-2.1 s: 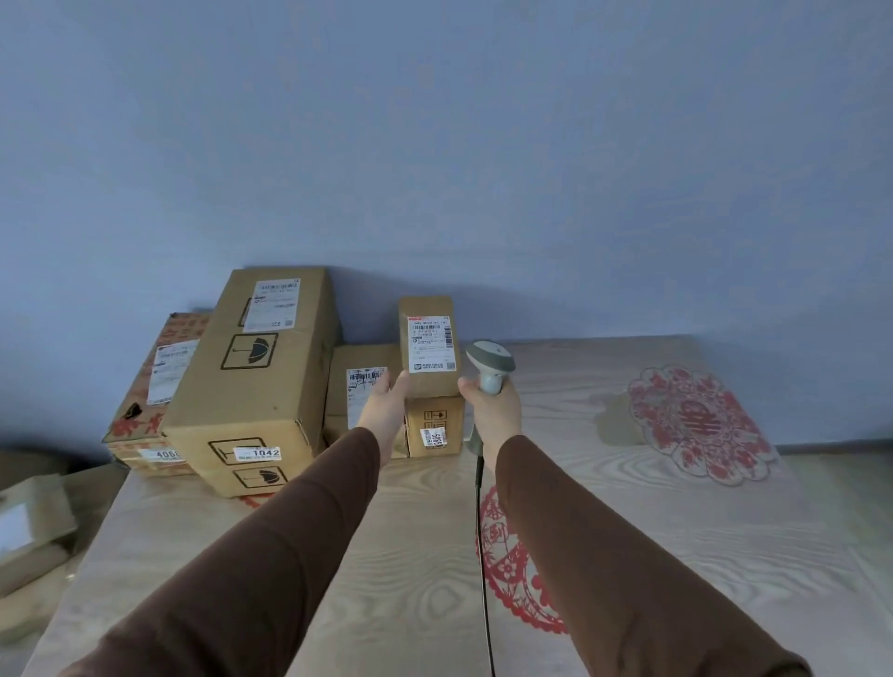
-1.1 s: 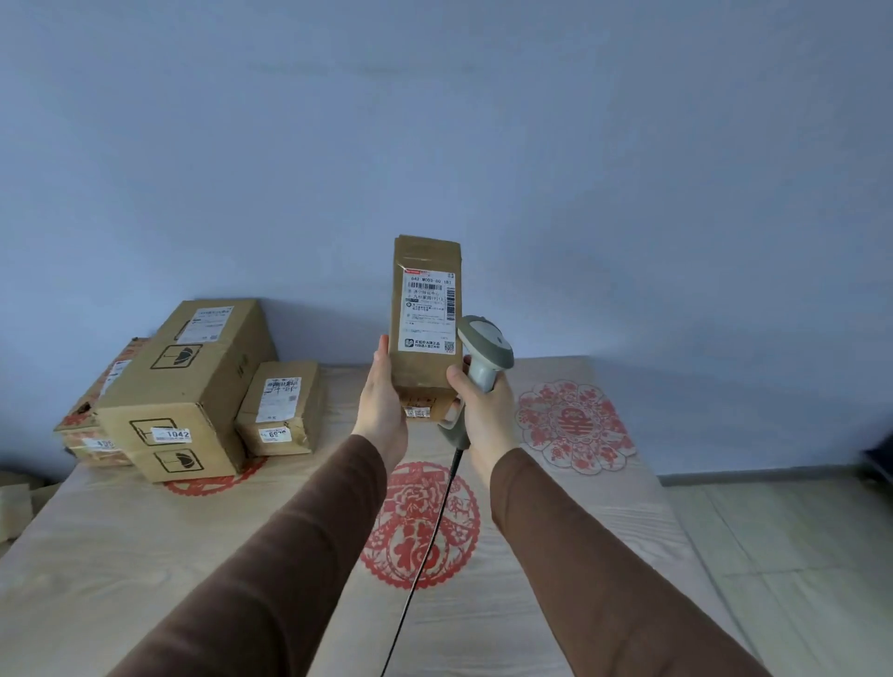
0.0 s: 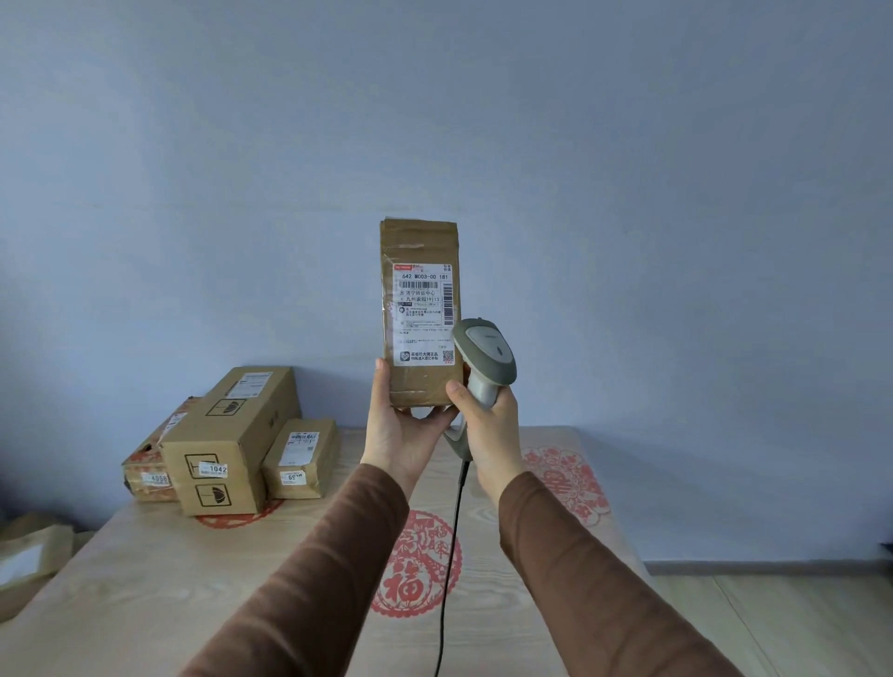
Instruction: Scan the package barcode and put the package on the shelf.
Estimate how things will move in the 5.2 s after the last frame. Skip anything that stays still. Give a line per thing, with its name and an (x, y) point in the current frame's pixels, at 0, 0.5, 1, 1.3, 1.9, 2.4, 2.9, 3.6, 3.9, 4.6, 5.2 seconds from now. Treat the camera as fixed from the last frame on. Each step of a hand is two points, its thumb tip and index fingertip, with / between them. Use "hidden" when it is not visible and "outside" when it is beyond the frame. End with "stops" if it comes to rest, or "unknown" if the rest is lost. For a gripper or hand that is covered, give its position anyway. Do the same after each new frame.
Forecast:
gray corded barcode scanner: (483, 374) (459, 335) (460, 330) (467, 331) (401, 373) (92, 460) outside hidden hidden hidden hidden
narrow brown cardboard box: (421, 314) (411, 303) (423, 305) (429, 307) (315, 320) outside hidden hidden hidden hidden hidden
left hand: (393, 356)/(428, 357) (385, 350)/(406, 352) (398, 353)/(416, 355) (404, 354)/(422, 356) (293, 375)/(331, 371) outside outside unknown
right hand: (451, 387)/(460, 369) (431, 341)/(444, 332) (431, 334)/(445, 332) (437, 336)/(447, 333) (359, 383)/(372, 362) (18, 488)/(45, 472) outside unknown

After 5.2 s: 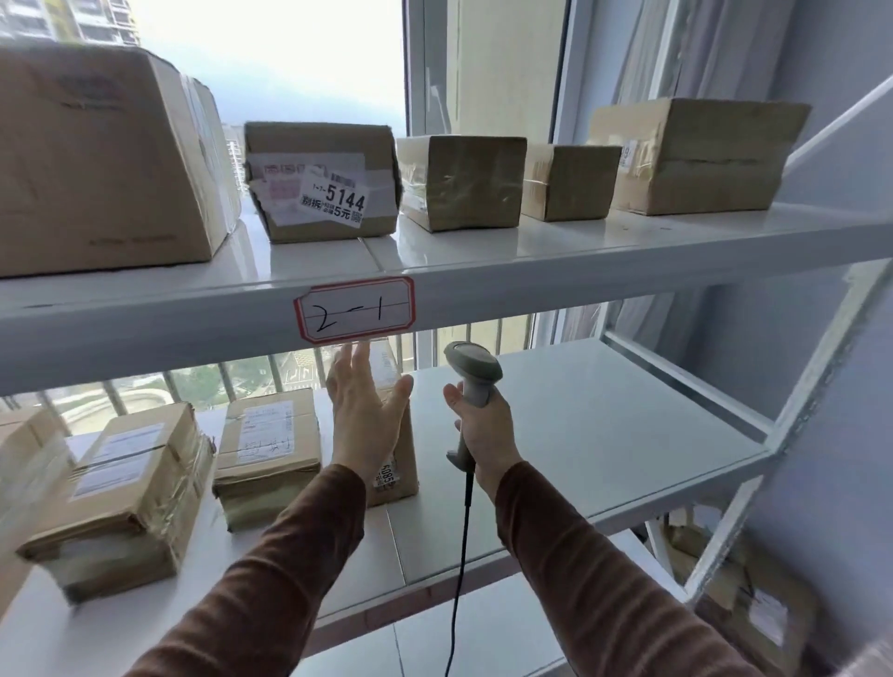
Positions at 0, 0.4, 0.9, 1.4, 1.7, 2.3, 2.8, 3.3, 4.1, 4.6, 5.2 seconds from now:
gray corded barcode scanner: (474, 384) (733, 440) outside hidden outside outside outside outside hidden hidden hidden
left hand: (405, 376)/(364, 337) (645, 427)/(617, 394) outside outside outside outside outside outside unknown
right hand: (449, 385)/(457, 380) (686, 435)/(697, 430) outside unknown

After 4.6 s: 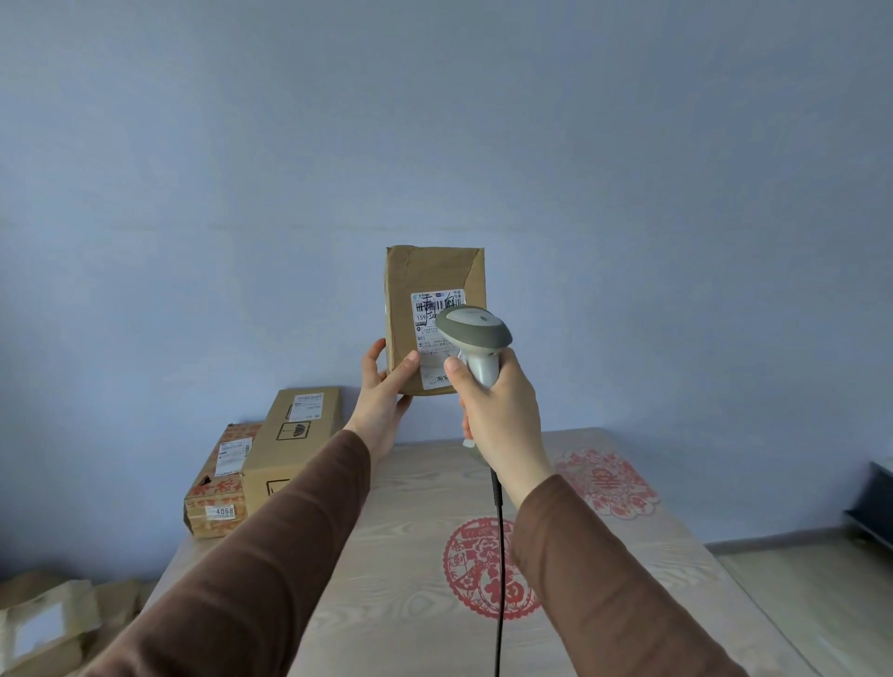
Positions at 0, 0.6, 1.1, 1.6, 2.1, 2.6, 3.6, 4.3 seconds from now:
gray corded barcode scanner: (477, 353) (504, 355) (490, 354) (313, 446) outside outside hidden outside
small flat cardboard box: (434, 320) (457, 320) (402, 326) (189, 439) outside hidden hidden hidden
left hand: (419, 356)/(394, 336) (442, 356)/(415, 337) (381, 362)/(352, 352) (150, 492)/(161, 485) outside unknown
right hand: (451, 354)/(466, 362) (477, 361)/(490, 366) (459, 362)/(464, 361) (258, 464)/(276, 443) outside unknown

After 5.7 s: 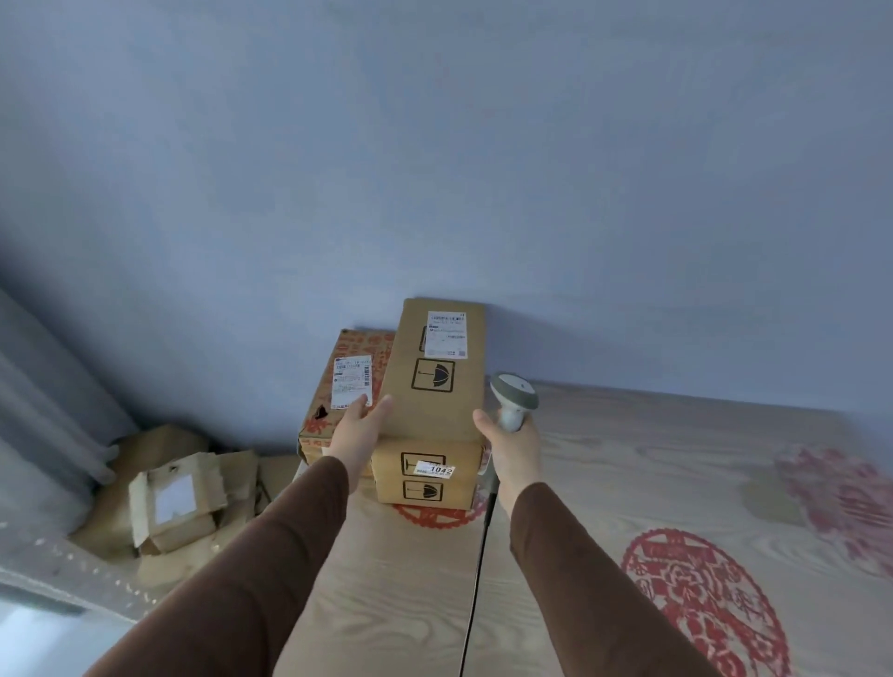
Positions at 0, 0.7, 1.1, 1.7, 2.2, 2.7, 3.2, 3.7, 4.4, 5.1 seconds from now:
gray corded barcode scanner: (512, 408) (544, 441) (676, 534) outside hidden hidden hidden hidden hidden (646, 523)
large cardboard box with umbrella symbols: (433, 398) (460, 385) (518, 307) (673, 118) outside outside outside outside outside (283, 324)
left hand: (388, 394)/(366, 393) (387, 399)/(406, 393) (395, 447)/(438, 450) outside/(508, 460) unknown
right hand: (475, 412)/(493, 405) (496, 450)/(516, 434) (587, 542)/(617, 492) outside unknown

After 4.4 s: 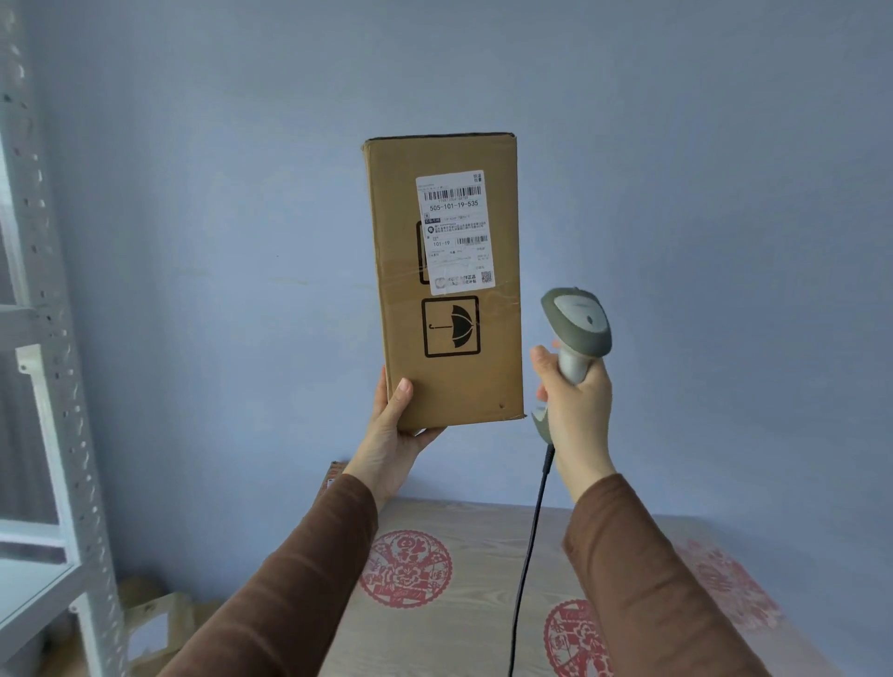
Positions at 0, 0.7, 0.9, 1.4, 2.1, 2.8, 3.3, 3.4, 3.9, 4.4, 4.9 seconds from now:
gray corded barcode scanner: (575, 346) (475, 436) (429, 475) (237, 550) outside outside outside outside (246, 504) (373, 496) (377, 516)
large cardboard box with umbrella symbols: (445, 281) (366, 390) (317, 470) (42, 630) outside outside outside stops
cardboard box with red print: (333, 476) (333, 476) (333, 476) (333, 476) (333, 476) (333, 476) (333, 476) (333, 476) (333, 476) (333, 476) (342, 494)
left hand: (415, 378)/(409, 363) (353, 450)/(352, 457) (310, 511)/(305, 503) outside outside outside outside outside (171, 528)/(169, 515) (300, 503)/(289, 505) (320, 505)/(299, 525)
right hand: (536, 343)/(548, 347) (446, 446)/(450, 434) (402, 485)/(405, 479) (190, 572)/(186, 569) outside outside outside outside (216, 500)/(224, 505) (349, 504)/(356, 507) (357, 516)/(368, 523)

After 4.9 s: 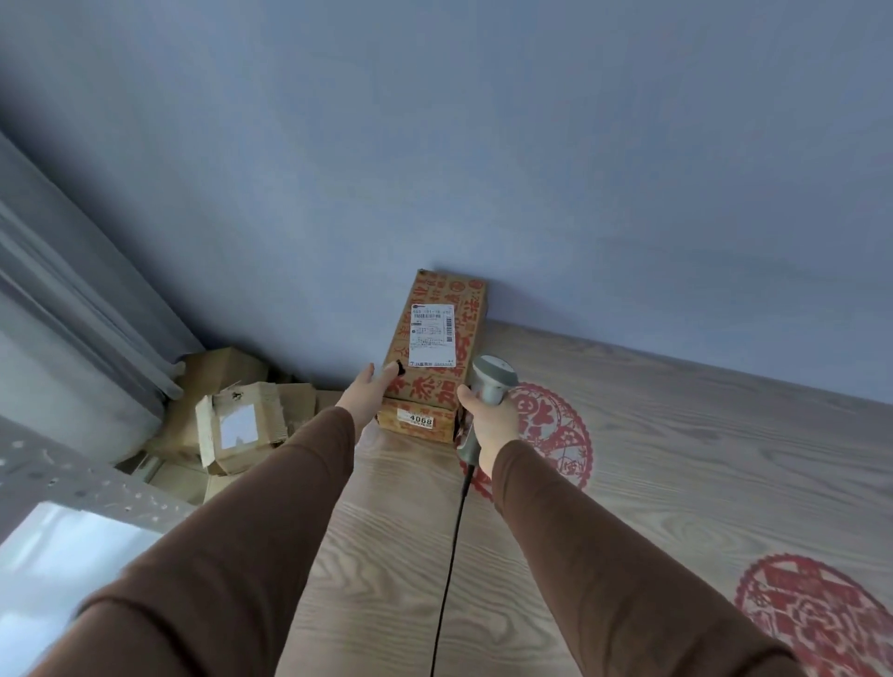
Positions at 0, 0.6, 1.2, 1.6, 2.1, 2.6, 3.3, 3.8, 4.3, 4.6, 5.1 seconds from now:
gray corded barcode scanner: (490, 387) (538, 435) outside hidden hidden hidden hidden outside outside outside outside
cardboard box with red print: (434, 355) (457, 357) (763, 462) outside outside outside outside outside outside outside outside
left hand: (400, 359)/(375, 367) (433, 416)/(414, 405) outside/(720, 652) unknown
right hand: (457, 387)/(474, 390) (498, 453)/(509, 436) outside unknown

